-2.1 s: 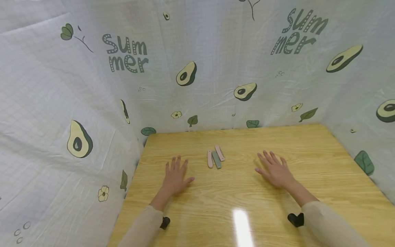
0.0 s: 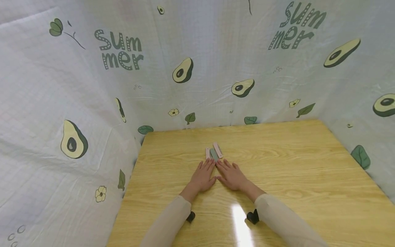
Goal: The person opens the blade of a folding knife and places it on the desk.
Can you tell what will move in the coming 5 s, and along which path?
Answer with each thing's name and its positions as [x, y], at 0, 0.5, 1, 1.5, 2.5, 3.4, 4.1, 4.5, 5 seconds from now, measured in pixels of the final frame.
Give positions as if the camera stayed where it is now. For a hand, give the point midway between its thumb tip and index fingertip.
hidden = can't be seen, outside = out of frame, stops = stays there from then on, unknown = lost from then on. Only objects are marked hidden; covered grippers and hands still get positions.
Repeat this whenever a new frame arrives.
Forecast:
green folding knife: [215, 157] [216, 159] [218, 164] [221, 167] [222, 173] [223, 178] stops
left hand: [217, 171] [219, 173] [222, 175] [227, 180] [217, 173] [219, 181] stops
right hand: [218, 172] [222, 177] [226, 177] [226, 172] [229, 174] [228, 181] [223, 179] [223, 181] [225, 177]

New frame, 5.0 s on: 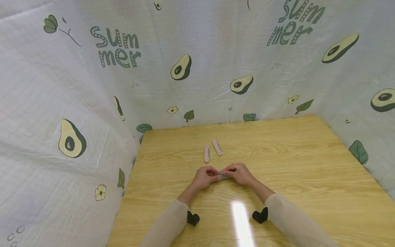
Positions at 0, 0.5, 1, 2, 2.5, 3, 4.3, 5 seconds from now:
green folding knife: [223, 177] [225, 178] [227, 182] [223, 168] [223, 169] [225, 173] [222, 166] [222, 166]
left hand: [221, 178] [218, 180] [219, 182] [209, 172] [209, 173] [211, 175] [209, 167] [208, 165]
right hand: [224, 174] [223, 171] [226, 174] [245, 167] [245, 166] [247, 170] [245, 158] [245, 158]

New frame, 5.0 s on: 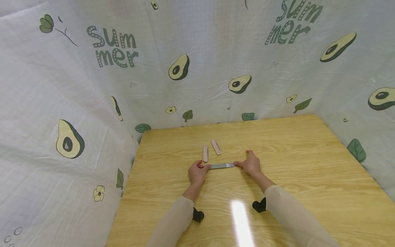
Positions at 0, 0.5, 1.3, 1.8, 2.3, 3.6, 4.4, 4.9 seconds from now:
pink folding knife: [206, 154] [206, 154] [205, 152] [204, 152] [206, 149] [212, 152] [213, 148] [217, 152]
left hand: [207, 165] [200, 161] [202, 155] [204, 156] [204, 153] [213, 155] stops
right hand: [244, 158] [244, 154] [213, 151] [211, 153] [210, 149] [219, 152] [219, 146] [218, 148]

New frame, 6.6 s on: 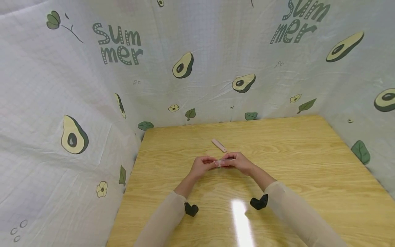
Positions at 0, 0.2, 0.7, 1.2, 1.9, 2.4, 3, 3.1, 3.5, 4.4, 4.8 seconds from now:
pink folding knife: [221, 163] [222, 165] [224, 168] [229, 172] [226, 172] [225, 169] [224, 166] [224, 165] [224, 165] [225, 172] [225, 172]
left hand: [219, 164] [220, 165] [220, 168] [222, 172] [217, 171] [213, 169] [211, 166] [212, 167] [212, 167] [211, 171] [209, 170]
right hand: [222, 164] [224, 164] [224, 164] [222, 168] [233, 158] [246, 162] [249, 165] [249, 166] stops

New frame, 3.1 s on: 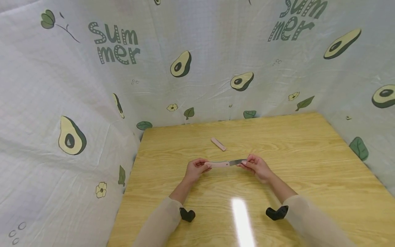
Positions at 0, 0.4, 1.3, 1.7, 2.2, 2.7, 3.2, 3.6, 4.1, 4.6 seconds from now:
left hand: [211, 166] [211, 166] [210, 170] [208, 169] [208, 168] [209, 169] [208, 169] [208, 168] [203, 158] [212, 147]
right hand: [248, 164] [247, 167] [250, 167] [248, 167] [250, 166] [249, 168] [249, 168] [251, 166] [249, 145] [232, 142]

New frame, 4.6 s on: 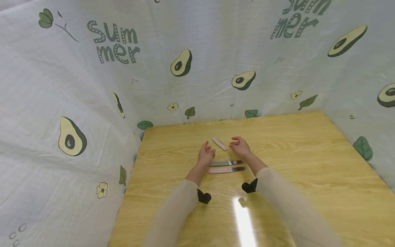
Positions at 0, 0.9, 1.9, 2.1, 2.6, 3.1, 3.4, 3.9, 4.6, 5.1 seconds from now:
pink folding knife: [220, 143] [222, 145] [216, 149] [217, 150] [219, 151] [224, 158] [225, 162] [226, 169] [228, 171] [232, 176]
left hand: [213, 146] [222, 148] [211, 146] [214, 148] [216, 150] [222, 159] [223, 163] [225, 170] [225, 173] [225, 176]
right hand: [234, 142] [227, 146] [221, 150] [222, 152] [226, 150] [228, 158] [229, 163] [229, 168] [229, 166] [225, 171]

